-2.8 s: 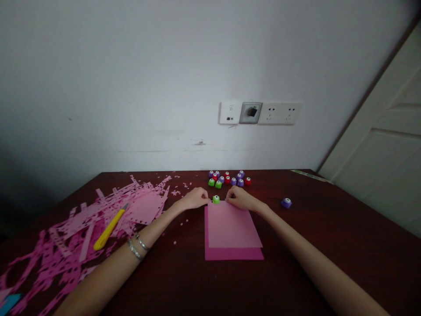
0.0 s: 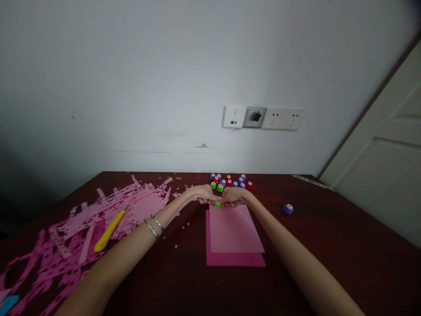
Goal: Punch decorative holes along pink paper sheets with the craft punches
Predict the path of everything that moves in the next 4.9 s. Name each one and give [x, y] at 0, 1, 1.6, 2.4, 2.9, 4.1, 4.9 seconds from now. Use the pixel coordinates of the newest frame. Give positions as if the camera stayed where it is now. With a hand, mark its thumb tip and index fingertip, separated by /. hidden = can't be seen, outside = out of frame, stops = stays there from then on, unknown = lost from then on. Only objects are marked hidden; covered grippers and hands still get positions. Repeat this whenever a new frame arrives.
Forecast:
green craft punch: [218, 205] [217, 204] [230, 195] [288, 220] hidden [289, 220] [289, 220]
red craft punch: [229, 183] [229, 183] [229, 183] [229, 183] [229, 183] [229, 182] [224, 199]
left hand: [225, 204]/[212, 205] [236, 260]/[228, 225] [232, 264]/[226, 230] [223, 266]/[226, 236] [218, 202]/[218, 201] [227, 185]/[225, 181] [225, 203]/[223, 197]
right hand: [217, 204]/[224, 206] [219, 206]/[218, 201] [231, 198]/[231, 196] [292, 225]/[288, 221] [262, 206]/[258, 203] [230, 186]/[230, 182] [225, 203]/[225, 200]

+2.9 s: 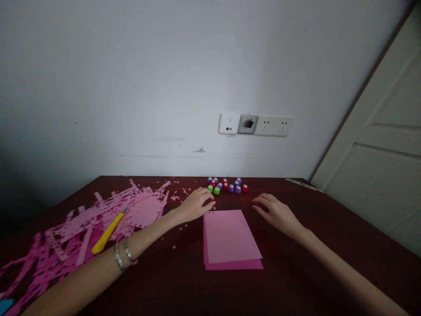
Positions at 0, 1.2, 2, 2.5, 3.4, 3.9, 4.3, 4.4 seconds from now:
red craft punch: [225, 186] [225, 185] [220, 201] [217, 206] stops
left hand: [215, 203]/[215, 202] [224, 188]/[221, 184] [221, 205]/[219, 199] [217, 211]/[215, 205] [208, 218]/[205, 213] [206, 216]/[205, 214] stops
right hand: [256, 207]/[253, 204] [226, 189]/[226, 185] [222, 204]/[221, 201] [219, 208]/[217, 206] [227, 214]/[224, 208] [228, 215]/[225, 210] [229, 209]/[228, 213] [229, 209]/[229, 214]

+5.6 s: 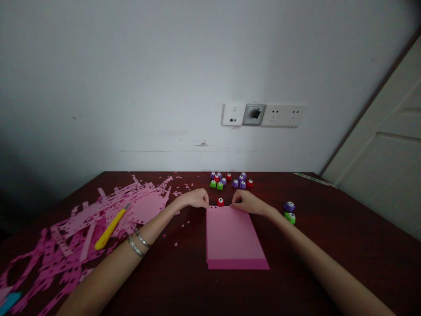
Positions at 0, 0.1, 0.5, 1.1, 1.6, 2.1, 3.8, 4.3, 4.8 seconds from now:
left hand: [208, 208]/[207, 210] [208, 208]/[207, 210] [208, 205]/[208, 208] [208, 205]/[207, 207] [210, 204]/[206, 207] [213, 187]/[205, 194] [225, 203]/[215, 204] [227, 203]/[215, 205] [226, 200]/[212, 203]
right hand: [234, 205]/[233, 208] [234, 204]/[233, 207] [233, 202]/[234, 205] [233, 201]/[233, 204] [233, 201]/[233, 204] [227, 193]/[234, 200] unknown

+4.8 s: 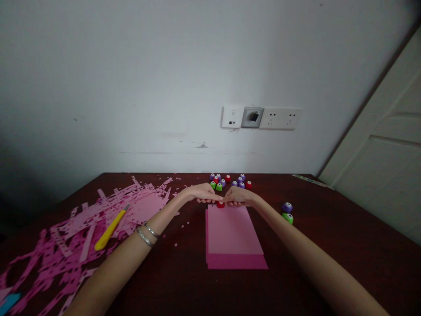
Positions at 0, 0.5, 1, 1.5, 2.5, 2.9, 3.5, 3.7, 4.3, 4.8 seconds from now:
left hand: [225, 200]/[212, 204] [217, 222]/[208, 218] [217, 222]/[208, 219] [222, 199]/[212, 205] [228, 204]/[218, 207] [228, 204]/[218, 208] [219, 200]/[216, 204] [230, 232]/[224, 214] [235, 243]/[226, 218] unknown
right hand: [217, 202]/[228, 206] [223, 208]/[218, 204] [223, 207]/[219, 204] [226, 195]/[230, 203] [220, 201]/[229, 207] [220, 201]/[229, 206] [223, 206]/[222, 202] stops

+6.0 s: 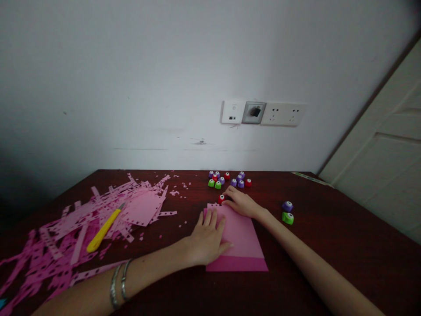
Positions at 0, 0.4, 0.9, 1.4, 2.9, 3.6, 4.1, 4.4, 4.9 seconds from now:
red craft punch: [222, 199] [226, 193] [243, 195] [263, 209] [269, 211] stops
green craft punch: [218, 185] [218, 185] [218, 185] [218, 185] [218, 185] [218, 186] [221, 193] [222, 200] [223, 202]
left hand: [233, 245]/[225, 217] [235, 246]/[225, 218] [237, 278]/[236, 238] [235, 268]/[233, 245] [215, 187]/[217, 187] [216, 190]/[215, 190] [218, 197]/[220, 194] [219, 204]/[220, 201] [219, 205]/[218, 197]
right hand: [224, 201]/[222, 198] [228, 196]/[227, 193] [244, 196]/[245, 195] [262, 210]/[263, 208] [220, 187]/[221, 187] [221, 188]/[222, 187] [225, 196]/[225, 194] [227, 203]/[225, 200] [231, 205]/[229, 197]

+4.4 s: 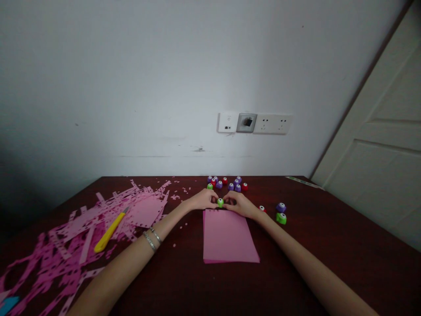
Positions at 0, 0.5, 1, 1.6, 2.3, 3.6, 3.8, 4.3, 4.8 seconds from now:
left hand: [217, 207]/[218, 204] [217, 207]/[217, 200] [210, 219]/[208, 211] [211, 211]/[209, 211] [211, 210]/[207, 210] [208, 210]/[203, 211] [208, 210]/[203, 211] [209, 208]/[205, 209] [210, 205]/[203, 207]
right hand: [225, 205]/[223, 202] [229, 206]/[227, 200] [239, 218]/[236, 211] [238, 217]/[235, 209] [233, 208]/[234, 210] [235, 208]/[237, 212] [235, 208]/[237, 212] [235, 204]/[237, 209] [233, 202]/[237, 205]

